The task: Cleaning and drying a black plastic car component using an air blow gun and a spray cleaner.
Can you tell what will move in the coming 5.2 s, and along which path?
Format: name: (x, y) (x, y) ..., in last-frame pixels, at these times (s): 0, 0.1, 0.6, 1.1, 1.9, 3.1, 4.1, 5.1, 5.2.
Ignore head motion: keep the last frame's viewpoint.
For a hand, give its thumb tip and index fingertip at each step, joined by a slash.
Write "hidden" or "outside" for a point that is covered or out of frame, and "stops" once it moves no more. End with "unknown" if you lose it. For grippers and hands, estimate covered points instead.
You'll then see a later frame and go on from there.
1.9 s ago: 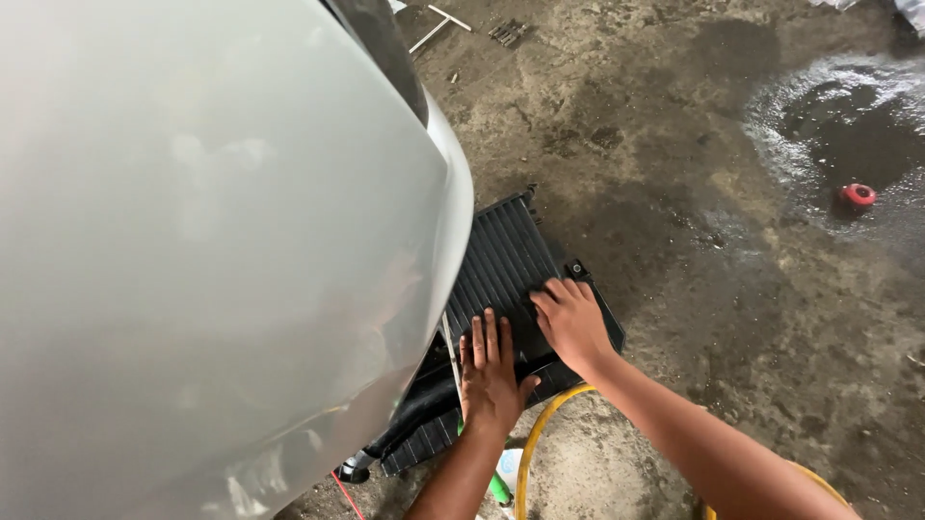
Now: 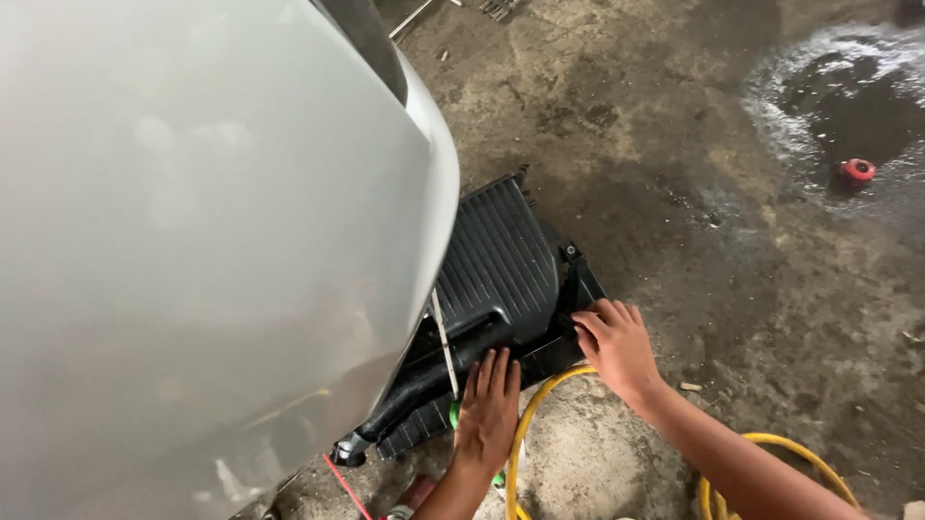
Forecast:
green air blow gun with long nozzle and yellow hose: (455, 412) (455, 412) (455, 412) (455, 412) (468, 431) (477, 442) (482, 428) (484, 440) (486, 437)
small black sponge: (577, 324) (558, 346) (539, 348) (534, 346) (549, 337) (546, 313) (529, 286) (539, 302) (541, 288)
left hand: (505, 394)/(514, 358) (498, 403)/(502, 362) (465, 485)/(459, 452) (439, 502)/(459, 463) (512, 442)/(499, 430) (495, 448)/(496, 428) (485, 447)/(482, 429) (487, 461)/(488, 447) (487, 461)/(488, 447)
right hand: (574, 333)/(570, 322) (562, 350)/(556, 341) (545, 356)/(537, 347) (540, 349)/(534, 340) (552, 346)/(546, 338) (548, 320)/(543, 311) (534, 290)/(529, 283) (543, 309)/(540, 301) (546, 294)/(540, 284)

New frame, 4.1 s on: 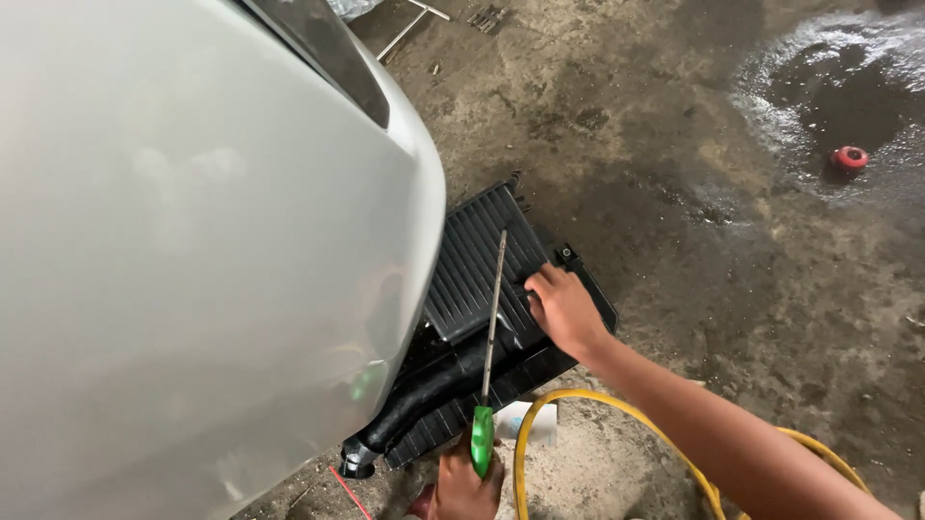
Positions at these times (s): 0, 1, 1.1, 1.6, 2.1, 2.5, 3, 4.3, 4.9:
green air blow gun with long nozzle and yellow hose: (483, 433) (487, 445) (488, 441) (498, 437) (468, 399) (481, 376) (483, 368) (464, 358) (460, 359)
small black sponge: (529, 292) (539, 307) (541, 293) (537, 289) (535, 303) (529, 312) (537, 323) (518, 313) (508, 333)
left hand: (494, 454)/(491, 436) (497, 468)/(497, 453) (497, 467)/(497, 454) (499, 463)/(502, 450) (480, 422)/(486, 400) (489, 390)/(491, 372) (492, 382)/(477, 344) (478, 376)/(461, 362) (478, 377)/(463, 361)
right hand: (535, 295)/(529, 289) (545, 314)/(541, 306) (546, 299)/(539, 290) (544, 295)/(536, 285) (541, 307)/(535, 301) (536, 317)/(531, 312) (542, 324)/(538, 323) (525, 318)/(526, 319) (517, 339)/(521, 344)

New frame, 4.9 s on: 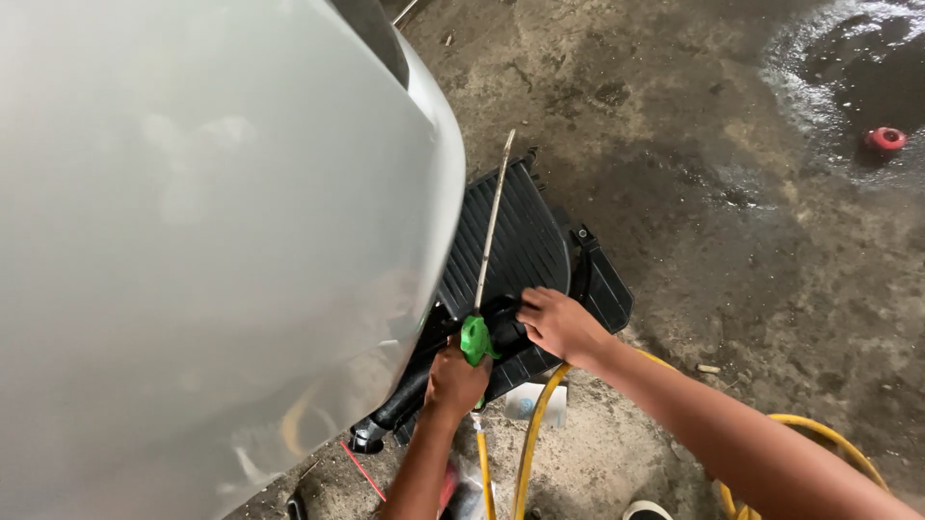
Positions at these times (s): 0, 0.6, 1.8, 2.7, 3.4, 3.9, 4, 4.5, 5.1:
green air blow gun with long nozzle and yellow hose: (474, 338) (475, 337) (474, 339) (475, 337) (474, 339) (476, 341) (478, 340) (481, 359) (508, 345)
small black sponge: (519, 313) (558, 328) (602, 257) (575, 302) (583, 259) (582, 272) (582, 274) (573, 307) (573, 306)
left hand: (487, 357)/(472, 341) (488, 358)/(474, 345) (487, 358)/(474, 349) (491, 354)/(475, 341) (488, 358)/(475, 345) (492, 357)/(474, 343) (492, 358)/(475, 343) (505, 378)/(511, 351) (526, 361)/(532, 359)
right hand: (527, 320)/(532, 325) (570, 336)/(576, 337) (613, 269)/(599, 255) (583, 319)/(586, 312) (585, 275)/(592, 275) (584, 288)/(590, 287) (583, 292)/(590, 291) (573, 309)/(573, 316) (574, 306)/(576, 317)

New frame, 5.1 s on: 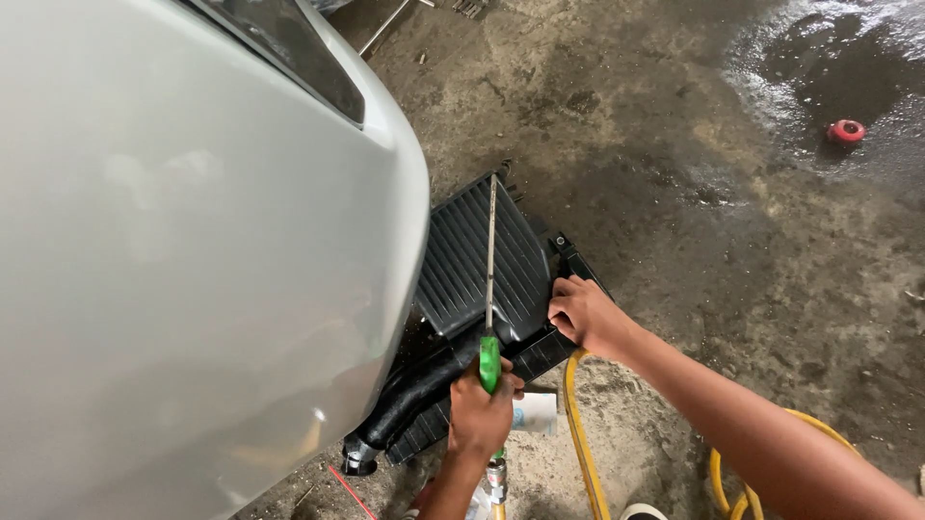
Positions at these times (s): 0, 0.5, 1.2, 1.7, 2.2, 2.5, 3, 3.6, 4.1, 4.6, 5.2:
green air blow gun with long nozzle and yellow hose: (488, 360) (493, 364) (480, 384) (518, 410) (514, 401) (493, 384) (472, 344) (464, 347) stops
small black sponge: (554, 315) (554, 315) (553, 314) (553, 316) (552, 317) (548, 295) (514, 222) (512, 246) (516, 255) (517, 259) (531, 289)
left hand: (507, 375)/(513, 372) (510, 380)/(514, 377) (495, 395)/(503, 411) (535, 421)/(533, 431) (537, 417)/(533, 421) (517, 392)/(514, 386) (488, 357)/(484, 332) (484, 353)/(471, 327) (483, 352)/(470, 325) (483, 352)/(471, 327) (490, 346)/(463, 334)
right hand: (554, 315)/(557, 326) (554, 315)/(556, 327) (552, 317)/(554, 326) (554, 313)/(558, 326) (554, 315)/(554, 326) (548, 289)/(546, 296) (519, 231)/(516, 225) (527, 254)/(521, 253) (530, 259)/(517, 245) (538, 264)/(520, 246) (542, 287)/(534, 287)

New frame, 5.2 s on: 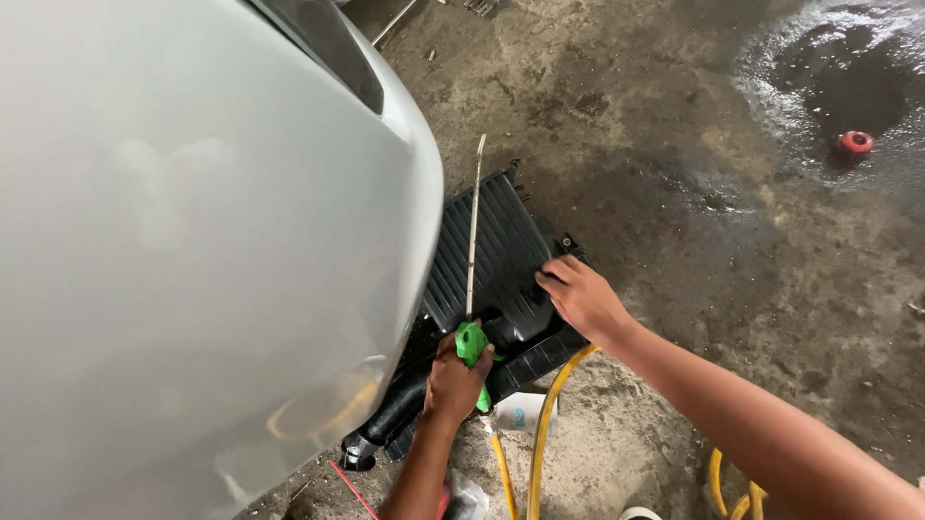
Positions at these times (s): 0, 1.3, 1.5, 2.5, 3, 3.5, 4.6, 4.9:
small black sponge: (539, 286) (523, 297) (516, 296) (537, 360) (557, 354) (599, 343) (579, 327) (586, 286)
left hand: (497, 342)/(469, 329) (498, 342)/(469, 330) (498, 340)/(470, 328) (493, 363)/(488, 344) (495, 366)/(484, 341) (495, 366)/(488, 346) (492, 368)/(475, 331) (494, 368)/(477, 334)
right hand: (551, 284)/(542, 284) (529, 302)/(530, 303) (523, 303)/(525, 304) (548, 365)/(548, 371) (560, 363)/(564, 363) (604, 339)/(605, 341) (586, 332)/(585, 331) (590, 296)/(590, 293)

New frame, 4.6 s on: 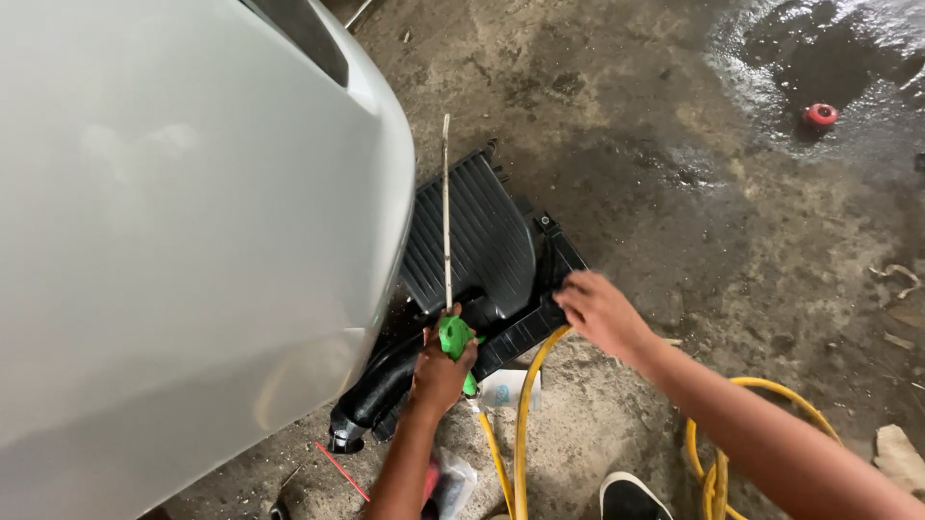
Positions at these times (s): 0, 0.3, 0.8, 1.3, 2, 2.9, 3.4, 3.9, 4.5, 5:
small black sponge: (556, 302) (562, 261) (563, 242) (576, 252) (553, 307) (538, 290) (538, 290) (538, 307) (542, 317) (554, 332)
right hand: (564, 306)/(562, 305) (567, 270)/(566, 268) (569, 248)/(566, 243) (577, 261)/(577, 255) (559, 309)/(555, 309) (543, 308)/(548, 301) (543, 313)/(546, 306) (544, 319)/(544, 316) (551, 323)/(553, 327) (561, 335)/(566, 340)

